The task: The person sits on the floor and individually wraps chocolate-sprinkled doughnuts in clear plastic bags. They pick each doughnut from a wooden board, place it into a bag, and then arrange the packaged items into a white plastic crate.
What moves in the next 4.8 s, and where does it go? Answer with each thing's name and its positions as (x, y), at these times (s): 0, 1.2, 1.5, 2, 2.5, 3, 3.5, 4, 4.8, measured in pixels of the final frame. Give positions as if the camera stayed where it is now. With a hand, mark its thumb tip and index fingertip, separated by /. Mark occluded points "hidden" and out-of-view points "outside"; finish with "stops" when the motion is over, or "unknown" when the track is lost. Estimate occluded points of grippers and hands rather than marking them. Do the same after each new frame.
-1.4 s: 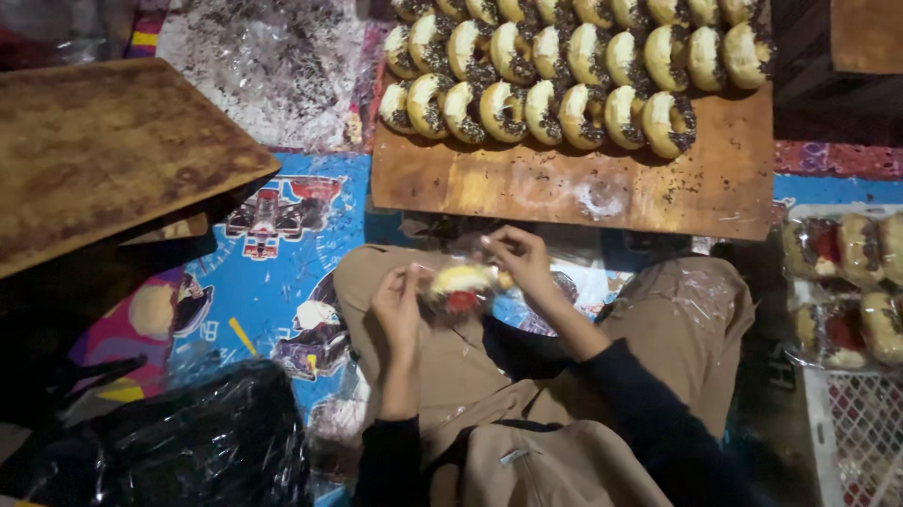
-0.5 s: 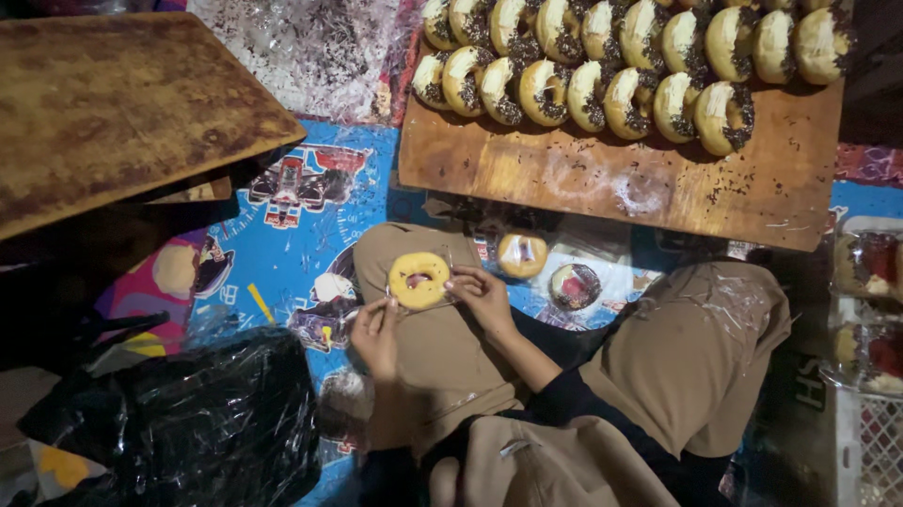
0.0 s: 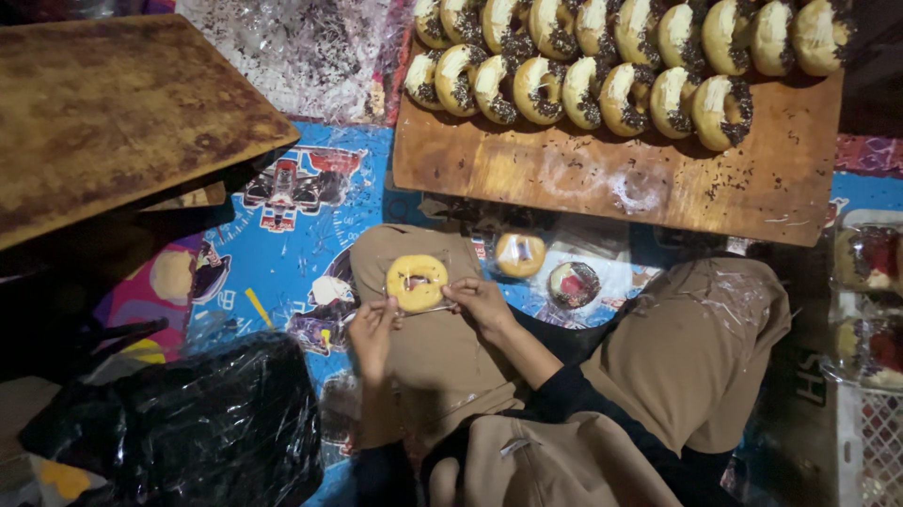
wrapped doughnut: (416, 282) (518, 249) hidden hidden hidden hidden hidden hidden hidden
wrapped doughnut: (573, 284) (585, 288) (543, 245) hidden hidden hidden hidden hidden hidden
stack of wrapped doughnuts: (519, 255) hidden hidden (518, 252) (533, 250) (718, 390) (712, 376) (816, 392) outside
left hand: (392, 301)/(393, 304) (491, 246)/(485, 245) (489, 258)/(489, 243) (515, 248)/(470, 221) (546, 249)/(544, 233) (705, 447)/(757, 324) (716, 443)/(796, 404) (854, 441)/(865, 314) (741, 349)/(744, 340)
right hand: (444, 292)/(446, 294) (578, 295)/(594, 275) (558, 272)/(563, 249) (552, 252)/(565, 245) (558, 255)/(552, 246) (721, 450)/(757, 369) (704, 427)/(821, 369) (824, 432)/outside outside

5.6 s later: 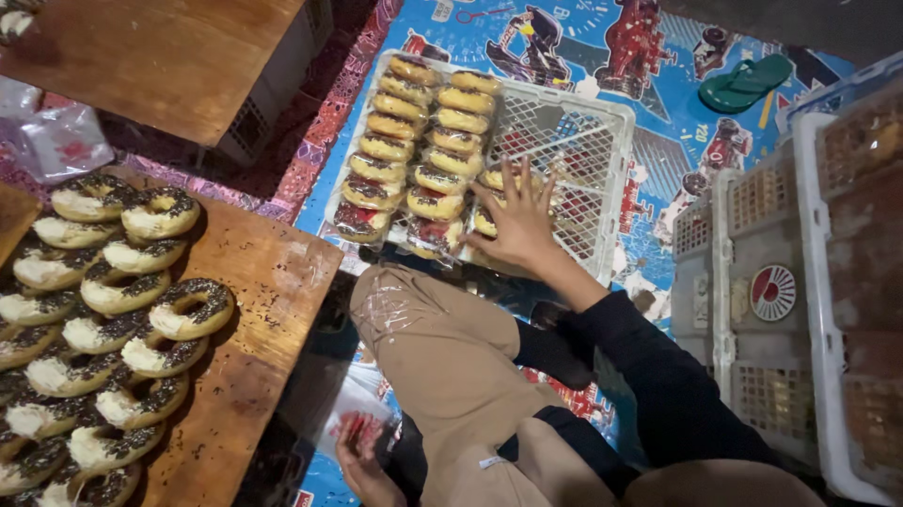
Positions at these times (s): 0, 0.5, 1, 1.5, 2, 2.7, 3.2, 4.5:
chocolate-sprinkled doughnut: (192, 308) (192, 308) (192, 308) (192, 308) (192, 308) (192, 308) (192, 308) outside
clear plastic bag with red logo: hidden hidden hidden (346, 426) (323, 466) (272, 470) outside outside
left hand: (341, 454)/(350, 420) (313, 496)/(322, 459) outside outside (308, 499)/(292, 500) (328, 459)/(304, 440) outside outside
right hand: (461, 246)/(473, 183) (507, 173)/(504, 156) (349, 421)/(334, 412) (334, 427)/(324, 421) (321, 453)/(311, 460) (312, 462)/(269, 450) (225, 499)/(201, 484) outside

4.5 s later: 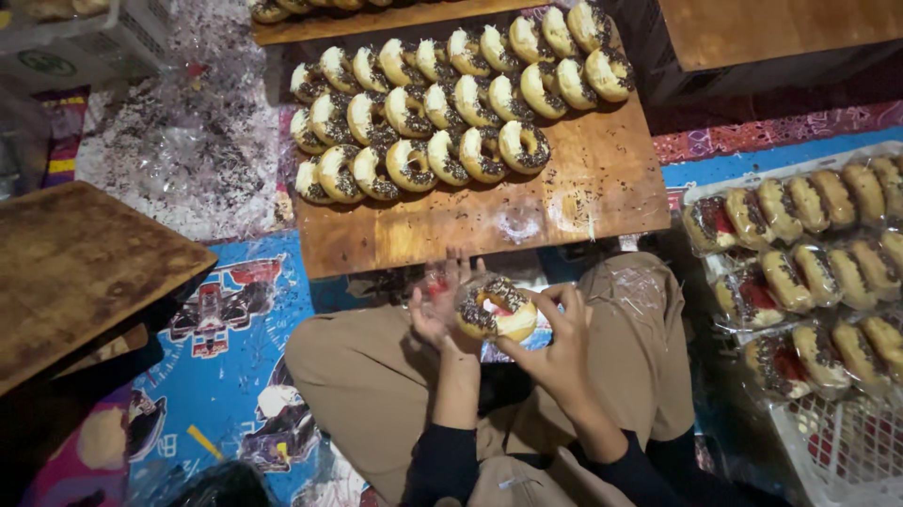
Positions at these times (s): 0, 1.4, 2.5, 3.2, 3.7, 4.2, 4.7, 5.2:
chocolate-sprinkled doughnut: (497, 311) (443, 307) (446, 304) (498, 342) (521, 397) (395, 324) (409, 356) (369, 360)
clear plastic bag with red logo: (437, 289) (433, 299) (435, 297) (488, 338) (514, 393) (396, 324) (408, 367) (369, 364)
left hand: (416, 291)/(431, 265) (417, 313)/(439, 272) (424, 308)/(438, 270) (459, 310)/(440, 283) (497, 351)/(488, 361) (378, 327)/(386, 306) (371, 327)/(391, 319) (343, 383)/(343, 386)
right hand: (498, 339)/(520, 294) (592, 246)/(589, 231) (473, 307)/(472, 296) (491, 340)/(485, 326) (509, 360)/(493, 334) (576, 285)/(586, 262) (427, 341)/(411, 318) (400, 355)/(404, 367)

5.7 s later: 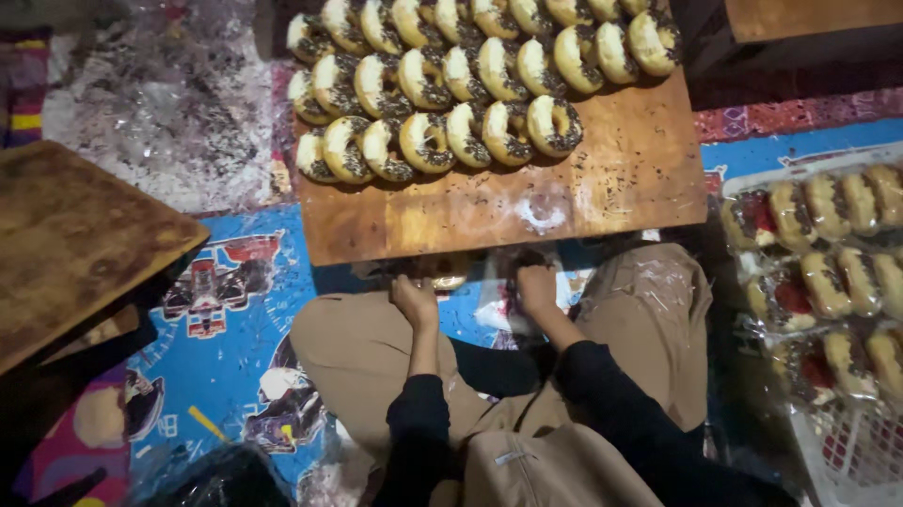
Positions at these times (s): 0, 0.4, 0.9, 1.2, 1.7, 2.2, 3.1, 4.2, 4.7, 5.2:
chocolate-sprinkled doughnut: (555, 125) (555, 125) (555, 125) (555, 125) (593, 155) (590, 178) (498, 312) (507, 401) (443, 304) (451, 367)
clear plastic bag with red logo: (511, 296) (519, 294) (602, 283) (496, 273) (417, 292) (453, 275) (511, 321) (524, 415) (447, 314) (452, 379)
left hand: (428, 278)/(418, 283) (493, 292)/(483, 274) (609, 343)/(621, 320) (473, 242)/(490, 240) (390, 276)/(400, 271) (399, 261)/(431, 241) (451, 292)/(455, 248) (501, 362)/(487, 369) (432, 328)/(412, 283) (410, 319)/(423, 319)
right hand: (521, 280)/(526, 282) (520, 273)/(523, 272) (565, 307)/(565, 270) (513, 329)/(494, 290) (605, 180)/(657, 111) (575, 193)/(628, 164) (516, 335)/(509, 331) (510, 366)/(504, 349) (499, 335)/(505, 283) (469, 325)/(439, 322)

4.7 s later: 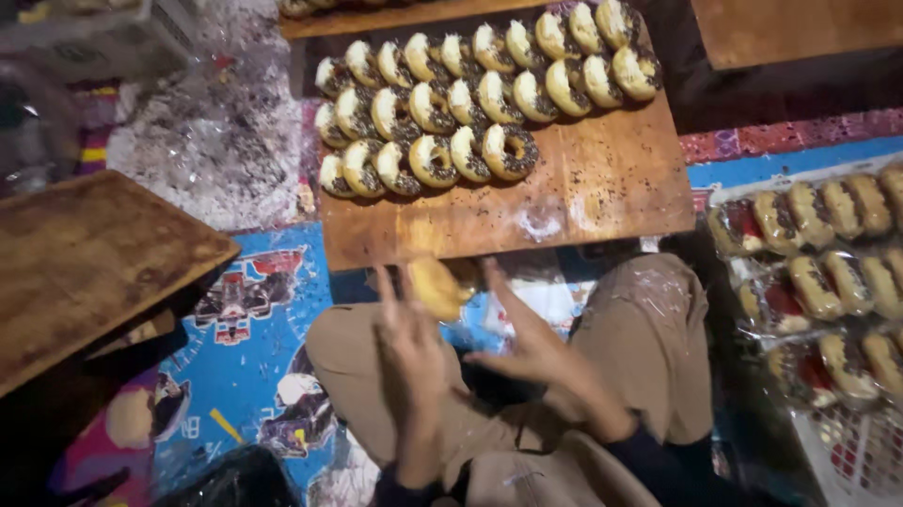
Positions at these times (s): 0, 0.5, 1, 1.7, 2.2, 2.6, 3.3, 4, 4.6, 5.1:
chocolate-sprinkled doughnut: (436, 287) (449, 358) (401, 367) (455, 291) stops
chocolate-sprinkled doughnut: (509, 152) (509, 152) (509, 152) (509, 152) (509, 152) (509, 152) (546, 167) (510, 280) (447, 293) (522, 377)
clear plastic bag with red logo: (436, 287) (450, 365) (401, 372) (455, 292) stops
clear plastic bag with red logo: (515, 313) (515, 313) (515, 313) (515, 309) (525, 312) (591, 271) (394, 300) (421, 277) (438, 287) (519, 370)
left hand: (427, 310)/(410, 271) (411, 312)/(423, 314) (370, 384)/(365, 391) (462, 291)/(444, 283) (506, 295)/(483, 272) (596, 340)/(603, 313) (368, 296)/(382, 289) (378, 279)/(411, 258) (415, 297)/(421, 265) (499, 336)/(501, 323)
right hand: (493, 329)/(497, 279) (465, 322)/(439, 321) (432, 368)/(436, 381) (527, 293)/(528, 293) (525, 312)/(527, 310) (563, 287)/(566, 266) (553, 190)/(603, 147) (514, 303)/(541, 252) (476, 326)/(484, 302) (507, 326)/(506, 300)

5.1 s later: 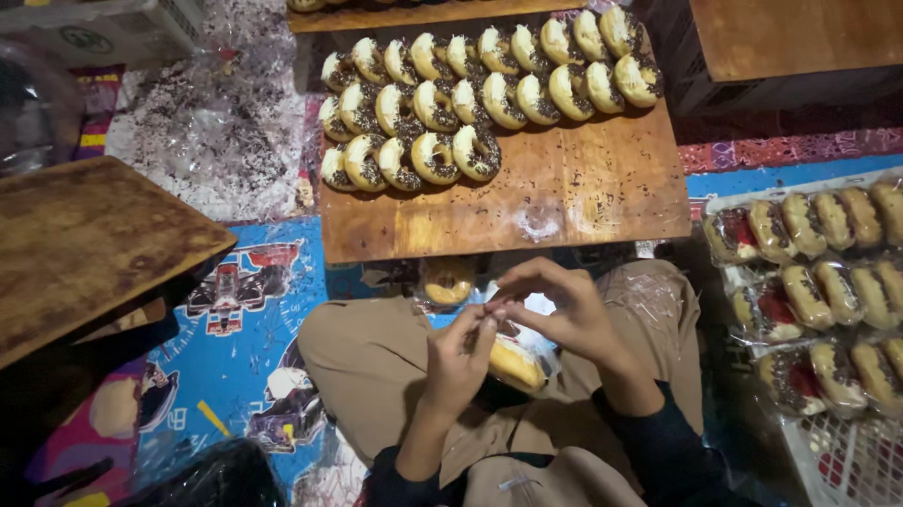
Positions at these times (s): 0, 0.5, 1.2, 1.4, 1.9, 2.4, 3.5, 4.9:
chocolate-sprinkled doughnut: (514, 362) (506, 371) (453, 301) (432, 344) (374, 316) (423, 287) (431, 272) (431, 272)
chocolate-sprinkled doughnut: (476, 152) (476, 152) (476, 152) (476, 152) (476, 152) (476, 152) (476, 152) (506, 179)
clear plastic bag with red logo: (511, 353) (510, 367) (449, 303) (432, 353) (372, 318) (423, 289) (431, 276) (431, 276)
clear plastic bag with red logo: (506, 310) (506, 310) (506, 310) (506, 310) (506, 310) (506, 310) (545, 299) (380, 276)
left hand: (491, 324)/(493, 311) (480, 338)/(478, 338) (440, 344)/(417, 309) (400, 317)/(415, 309) (345, 341)/(343, 346) (405, 305)/(398, 313) (542, 301)/(551, 293) (351, 274)/(372, 257)
right hand: (499, 312)/(499, 286) (505, 338)/(489, 314) (444, 321)/(458, 273) (451, 323)/(436, 312) (411, 321)/(413, 331) (453, 303)/(460, 295) (542, 321)/(529, 310) (495, 204)/(541, 165)

